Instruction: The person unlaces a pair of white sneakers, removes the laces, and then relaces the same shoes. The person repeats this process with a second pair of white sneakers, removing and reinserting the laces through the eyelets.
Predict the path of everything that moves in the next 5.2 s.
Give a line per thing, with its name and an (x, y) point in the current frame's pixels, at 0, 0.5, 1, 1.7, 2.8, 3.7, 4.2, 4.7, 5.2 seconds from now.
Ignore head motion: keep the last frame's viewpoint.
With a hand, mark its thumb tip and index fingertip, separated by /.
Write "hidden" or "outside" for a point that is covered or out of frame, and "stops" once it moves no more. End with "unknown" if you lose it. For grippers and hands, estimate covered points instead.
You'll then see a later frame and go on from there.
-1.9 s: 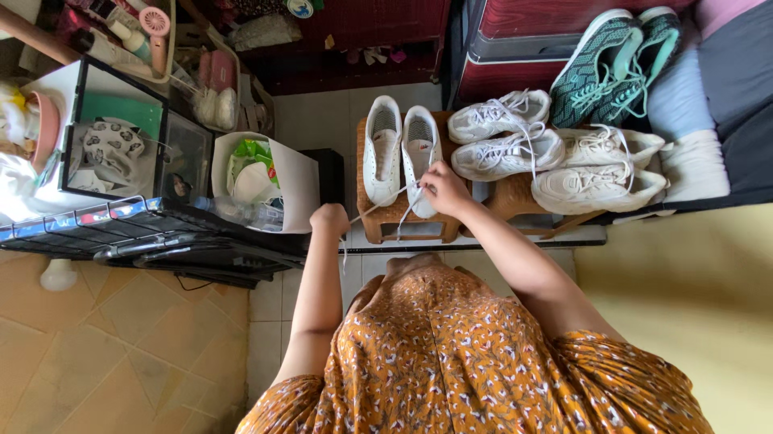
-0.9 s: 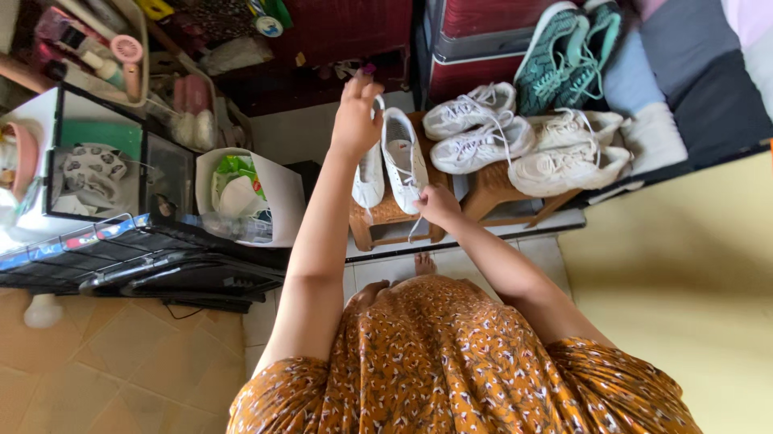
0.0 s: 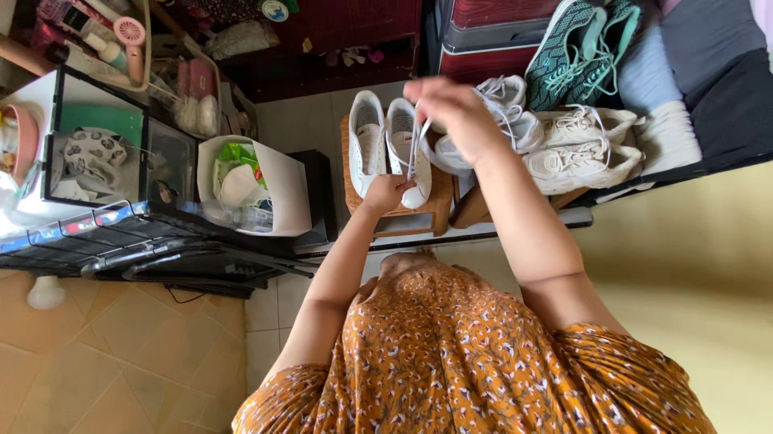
white shoelace: (413, 154) (414, 170) (410, 213) (405, 193) (392, 186) (399, 176) (429, 142) (402, 167) (413, 158)
left hand: (413, 184)/(408, 187) (403, 194)/(410, 160) (393, 232)/(398, 232) (404, 206)/(401, 207) (396, 181)/(397, 188) (397, 169)/(390, 162) (401, 163)/(385, 165) (394, 167)/(384, 164) (394, 161)/(388, 163)
right hand: (423, 98)/(417, 106) (421, 133)/(423, 143) (422, 202)/(429, 214) (404, 196)/(409, 207) (405, 176)/(402, 174) (422, 150)/(414, 145) (528, 44)/(534, 36) (413, 132)/(411, 132) (445, 124)/(445, 122)

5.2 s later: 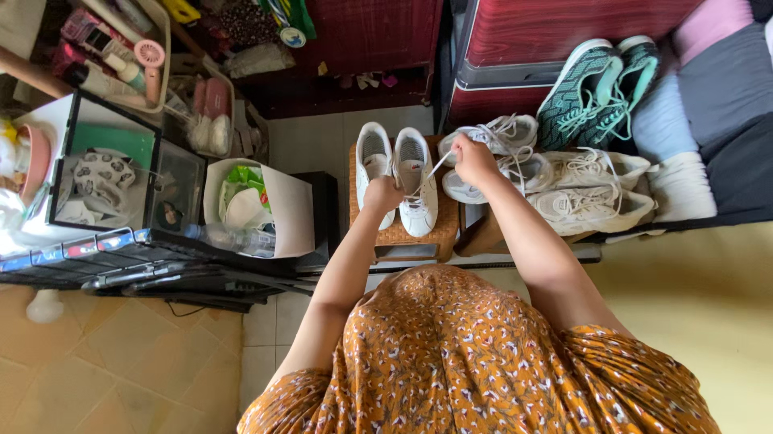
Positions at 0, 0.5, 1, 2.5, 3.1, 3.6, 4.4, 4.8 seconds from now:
white shoelace: (423, 187) (418, 195) (423, 192) (361, 215) (415, 204) (395, 180) (411, 199) (410, 189)
left hand: (403, 188)/(397, 189) (281, 174)/(285, 179) (336, 208)/(324, 215) (415, 196)/(418, 194) (415, 194)/(419, 184) (274, 136)/(273, 137) (413, 197)/(414, 186) (387, 162)/(384, 159)
right hand: (456, 156)/(455, 154) (560, 141)/(555, 145) (681, 132)/(656, 129) (431, 198)/(431, 196) (425, 191)/(419, 178) (429, 187)/(430, 190) stops

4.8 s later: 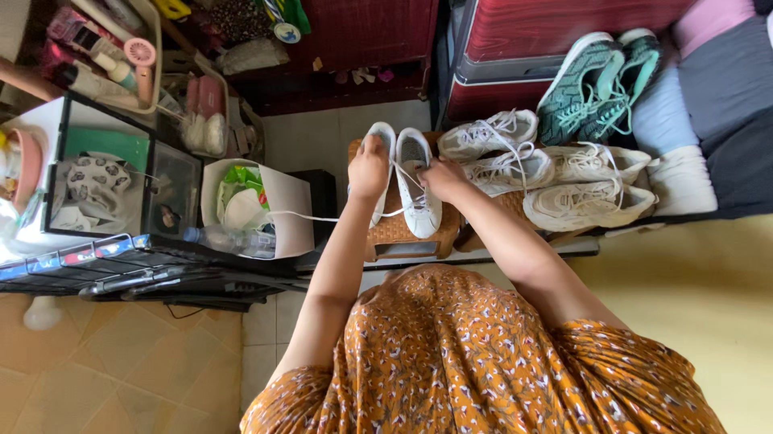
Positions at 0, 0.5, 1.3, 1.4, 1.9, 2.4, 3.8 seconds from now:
white low-top sneaker: (418, 182) (417, 177) (420, 165) (424, 166) (412, 176) (409, 181) (416, 183)
white shoelace: (408, 187) (402, 193) (311, 228) (317, 226) (403, 196) (395, 183) (421, 191)
left hand: (385, 160)/(382, 158) (387, 206)/(389, 203) (109, 280)/(131, 268) (165, 251)/(175, 235) (395, 197)/(393, 195) (398, 197)/(397, 197) (414, 187)/(413, 182)
right hand: (427, 183)/(427, 188) (428, 180)/(422, 180) (427, 171)/(423, 167) (430, 171)/(427, 163) (421, 189)/(418, 185) (413, 199)/(407, 194) (490, 153)/(479, 154)

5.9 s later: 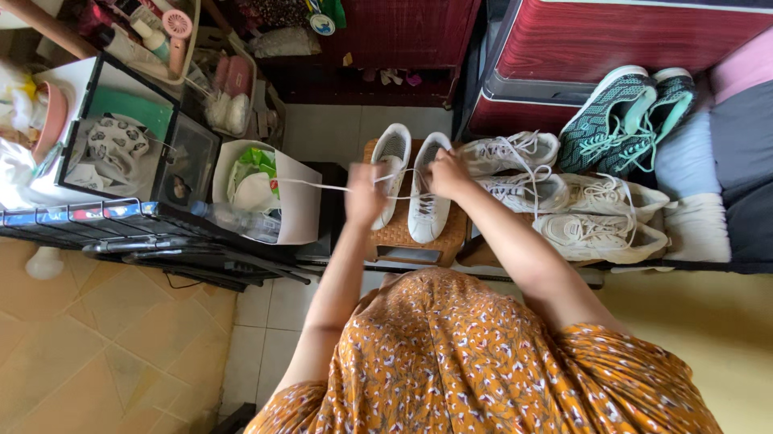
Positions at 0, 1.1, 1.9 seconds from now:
white shoelace: (393, 197) (373, 194) (371, 193)
left hand: (372, 189)/(373, 168) (255, 129)/(272, 126) (406, 185)/(404, 185)
right hand: (429, 181)/(429, 174) (419, 221)/(422, 219) (422, 189)/(421, 185)

